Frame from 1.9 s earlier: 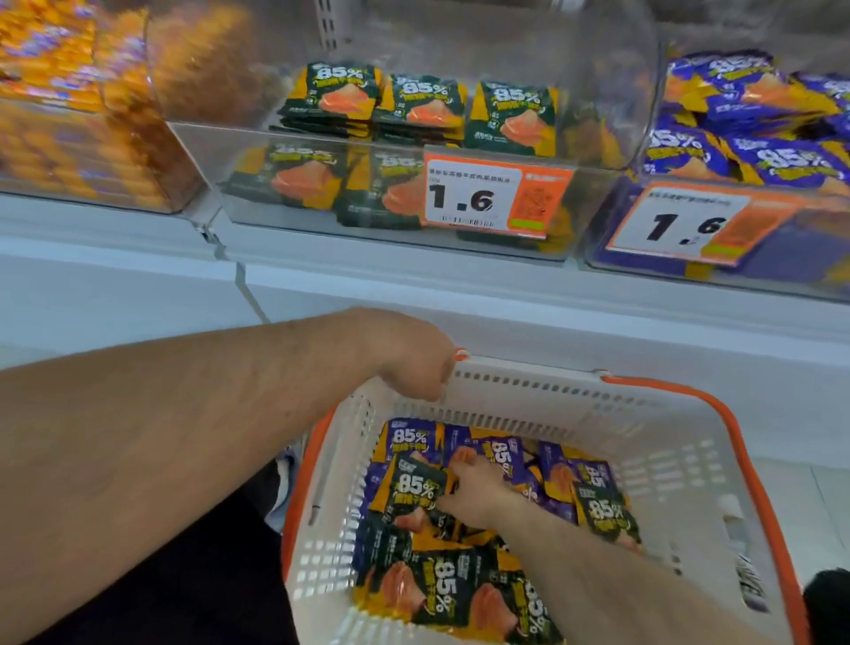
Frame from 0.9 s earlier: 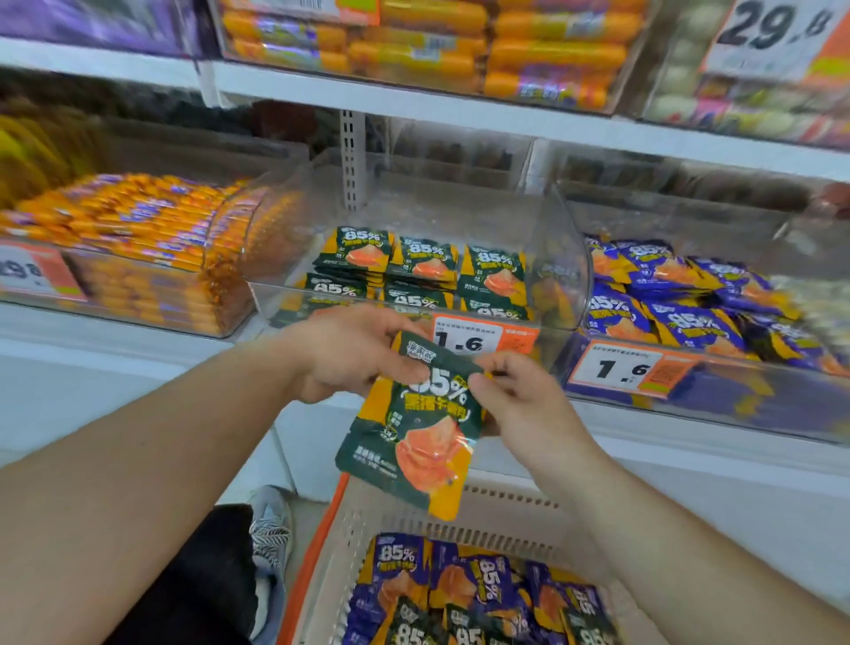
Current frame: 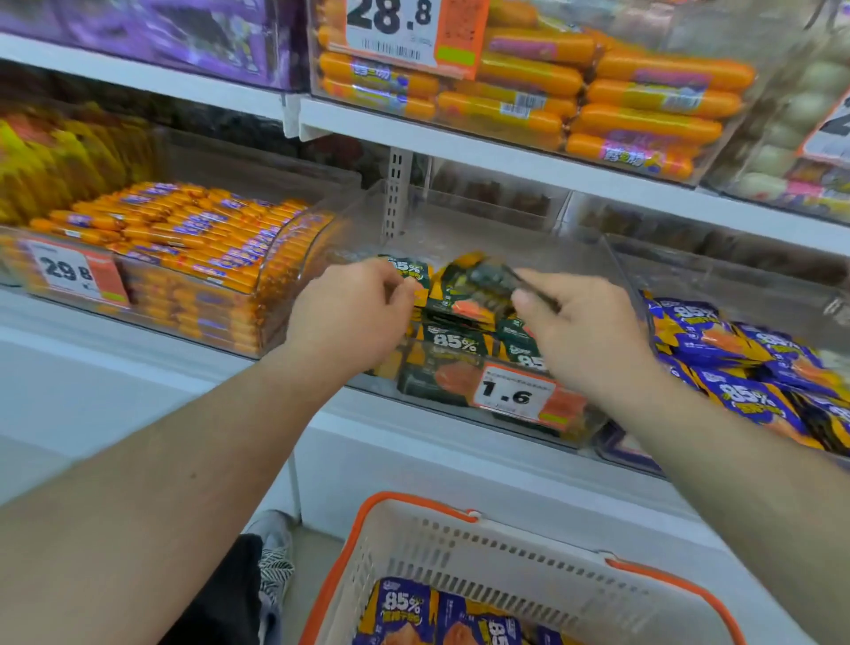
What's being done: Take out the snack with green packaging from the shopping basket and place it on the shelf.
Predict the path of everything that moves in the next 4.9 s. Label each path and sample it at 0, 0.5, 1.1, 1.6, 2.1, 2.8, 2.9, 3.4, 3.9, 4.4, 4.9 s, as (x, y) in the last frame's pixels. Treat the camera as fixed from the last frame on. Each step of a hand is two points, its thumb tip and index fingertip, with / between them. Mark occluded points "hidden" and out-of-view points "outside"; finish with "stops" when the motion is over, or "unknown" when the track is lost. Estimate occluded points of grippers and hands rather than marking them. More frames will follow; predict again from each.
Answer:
green 85% snack packet: (478, 286) (458, 294) (456, 294) (465, 296) stops
green 85% snack packet: hidden hidden hidden hidden hidden outside outside (507, 639) (514, 407) (500, 271) (526, 307)
left hand: (409, 275)/(398, 294) (405, 305)/(402, 319) (414, 305)/(409, 313) (515, 446)/(505, 460) (487, 561)/(464, 565) (483, 571)/(474, 567) (482, 573)/(473, 569) (500, 616)/(473, 584) (500, 418)/(525, 412) (457, 261)/(469, 283) (460, 312)/(438, 342)
right hand: (519, 289)/(503, 265) (464, 296)/(477, 308) (448, 308)/(470, 298) (543, 367)/(549, 381) outside outside outside (514, 591)/(511, 610) (534, 476)/(540, 401) (559, 293)/(523, 239) (516, 330)/(531, 322)

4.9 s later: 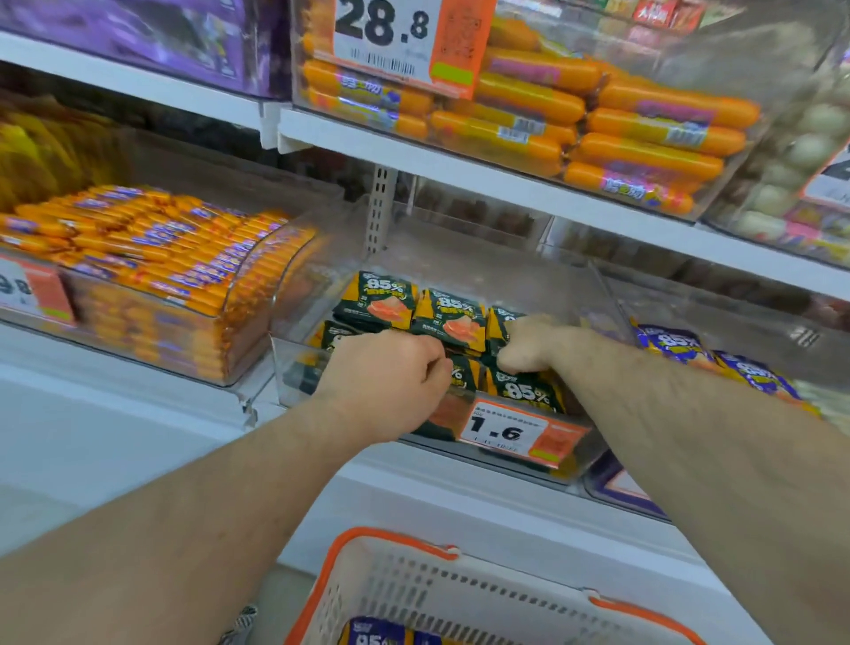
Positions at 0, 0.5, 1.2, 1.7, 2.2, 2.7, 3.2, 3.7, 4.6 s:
green 85% snack packet: (511, 330) (509, 330) (517, 329) (477, 317) (521, 337) stops
green 85% snack packet: hidden hidden hidden hidden outside outside outside (475, 495) (339, 352)
left hand: (448, 342)/(423, 373) (451, 343)/(425, 372) (450, 340)/(422, 374) (457, 339)/(442, 367) (445, 601)/(408, 608) (446, 614)/(436, 603) (454, 587)/(429, 584) (463, 485)/(487, 478) (256, 254)/(299, 291)
right hand: (503, 356)/(517, 346) (508, 366)/(509, 349) (440, 343)/(446, 315) (448, 318)/(455, 302) (483, 535)/(487, 548) outside (487, 613)/(478, 620) (563, 455)/(543, 432) (356, 329)/(353, 341)

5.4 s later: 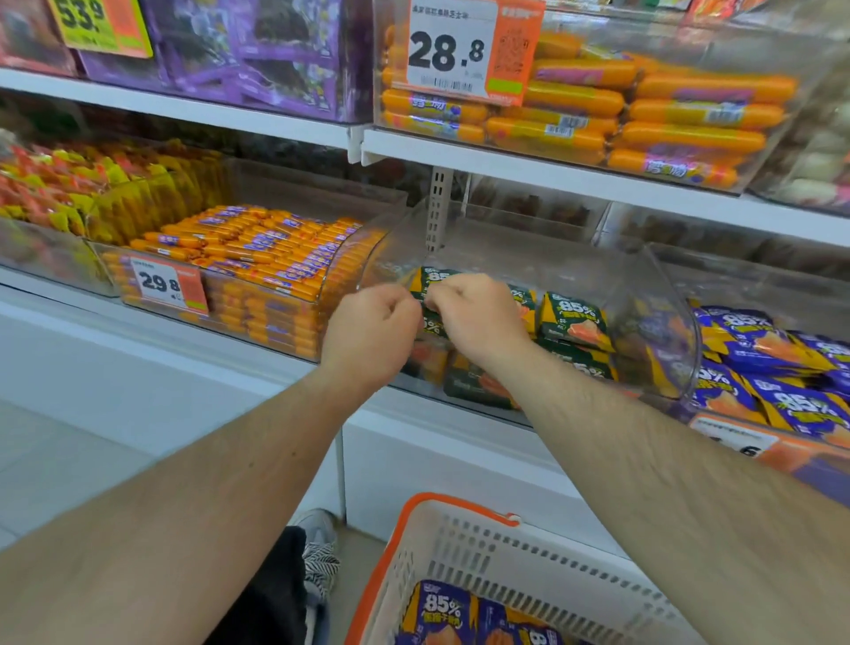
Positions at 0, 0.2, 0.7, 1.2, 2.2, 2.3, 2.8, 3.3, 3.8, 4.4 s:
green 85% snack packet: outside outside outside outside (542, 386) (536, 344) (497, 337) (494, 358) stops
left hand: (408, 302)/(415, 327) (487, 439)/(491, 452) (517, 571)/(508, 572) (530, 566)/(524, 561) (535, 389)/(541, 364) (520, 342)/(535, 318) (467, 309)/(468, 323) (475, 323)/(450, 357) (510, 457)/(493, 473) (480, 489)/(465, 495)
right hand: (432, 284)/(435, 320) (482, 305)/(473, 330) (531, 624)/outside outside (578, 345)/(599, 304) (556, 334)/(578, 283) (526, 329)/(522, 322) (530, 343)/(539, 353) (539, 304)/(544, 319) (482, 323)/(524, 365)

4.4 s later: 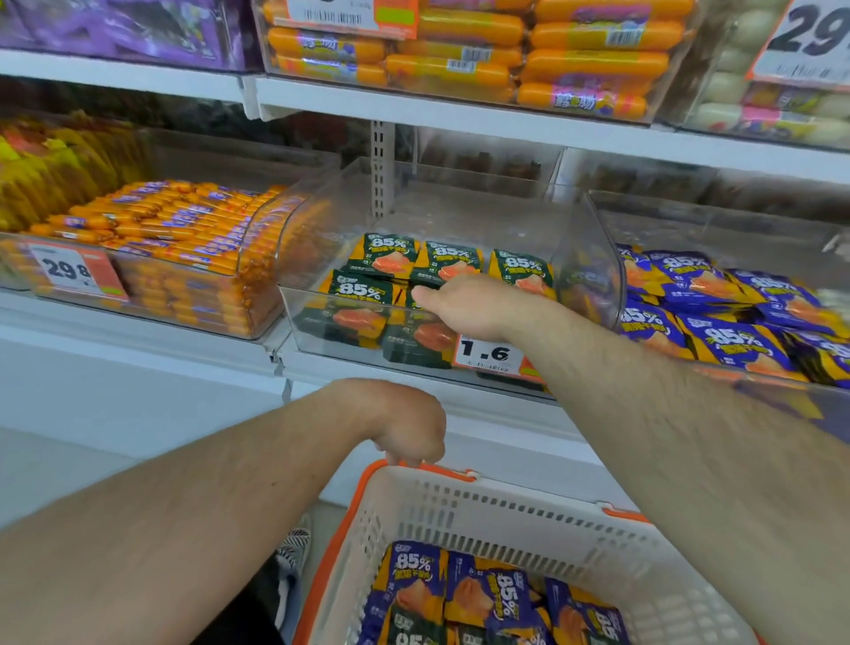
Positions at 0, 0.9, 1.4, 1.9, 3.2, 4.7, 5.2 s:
green 85% snack packet: (413, 632) (413, 632) (438, 576) (460, 490) (509, 317) (518, 319) (518, 319)
green 85% snack packet: hidden hidden outside outside hidden (485, 590) (474, 436)
left hand: (421, 449)/(405, 457) (438, 530)/(436, 538) (438, 483)/(420, 482) (452, 448)/(447, 445) (447, 284)/(450, 306) (460, 492)/(439, 493) (454, 403)/(469, 398)
right hand: (412, 283)/(456, 323) (449, 643)/(450, 623) (476, 531)/(475, 539) (520, 440)/(517, 446) (475, 299)/(514, 348) (492, 535)/(487, 541) (512, 380)/(513, 384)

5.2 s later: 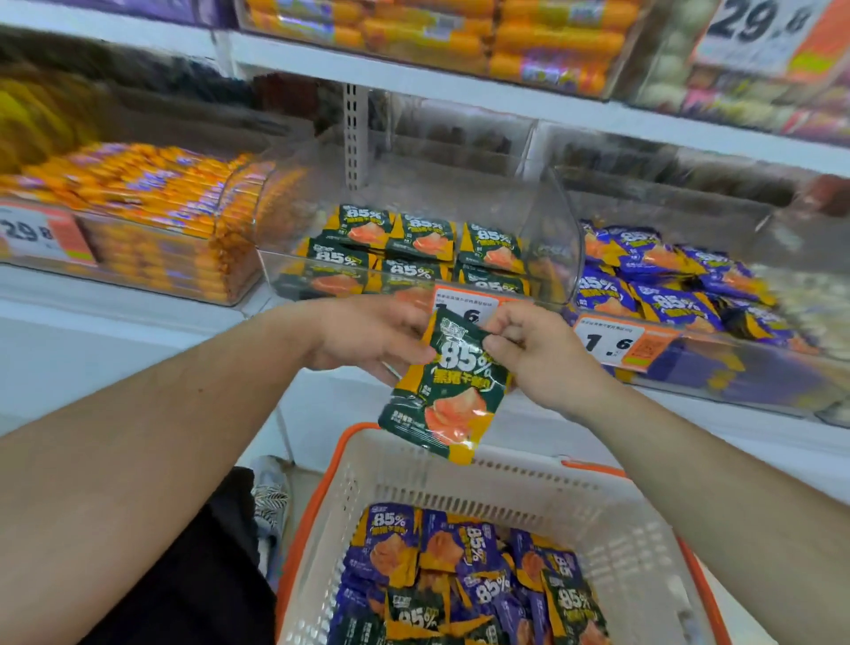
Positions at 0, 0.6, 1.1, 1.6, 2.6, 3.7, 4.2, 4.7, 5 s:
green 85% snack packet: (448, 386) (396, 227) (370, 170) (349, 217) (358, 218) stops
green 85% snack packet: (416, 613) hidden hidden hidden hidden (412, 612) (448, 516) (450, 313) (427, 235)
left hand: (429, 360)/(443, 357) (366, 215)/(374, 226) (315, 244)/(326, 249) (316, 240)/(331, 262) (428, 300)/(426, 313) (451, 488)/(442, 491) (439, 465)/(417, 447) (454, 318)/(443, 321) (426, 250)/(442, 241)
right hand: (482, 340)/(483, 342) (443, 263)/(421, 245) (400, 157)/(400, 166) (348, 234)/(368, 237) (433, 176)/(424, 195) (436, 627)/(431, 633) (471, 471)/(452, 470) (487, 326)/(486, 297) (484, 293)/(457, 253)

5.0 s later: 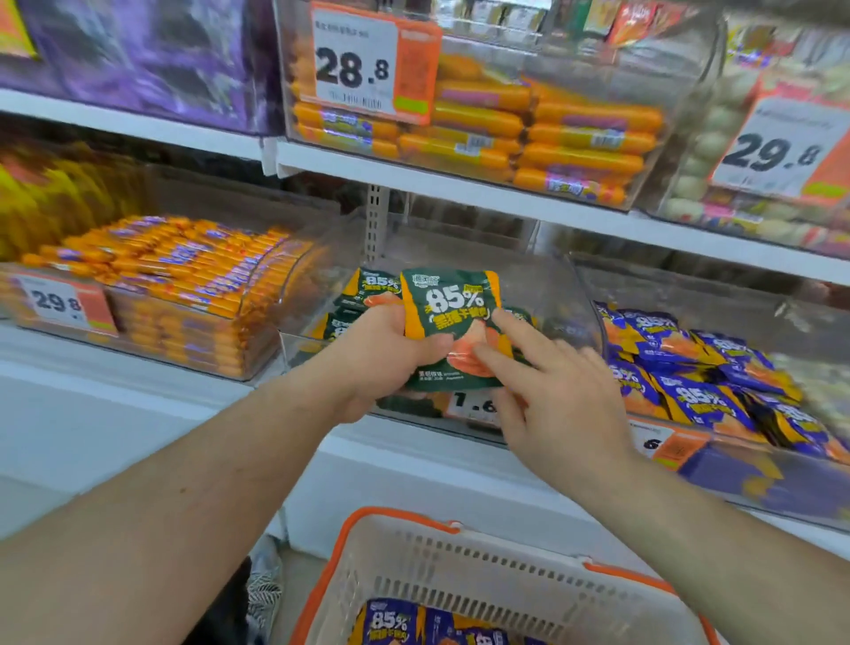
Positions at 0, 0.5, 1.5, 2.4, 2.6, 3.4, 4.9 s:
green 85% snack packet: (452, 328) (455, 268) (431, 305) (440, 309) stops
green 85% snack packet: outside outside outside outside outside (455, 612) (500, 315)
left hand: (449, 341)/(465, 333) (367, 306)/(368, 298) (383, 308)/(381, 297) (440, 592)/(436, 578) (435, 591)/(438, 574) (466, 573)/(438, 557) (437, 332)/(416, 362)
right hand: (507, 389)/(480, 346) (469, 276)/(466, 269) (424, 314)/(433, 313) outside outside (469, 540)/(455, 538) (475, 338)/(498, 327)

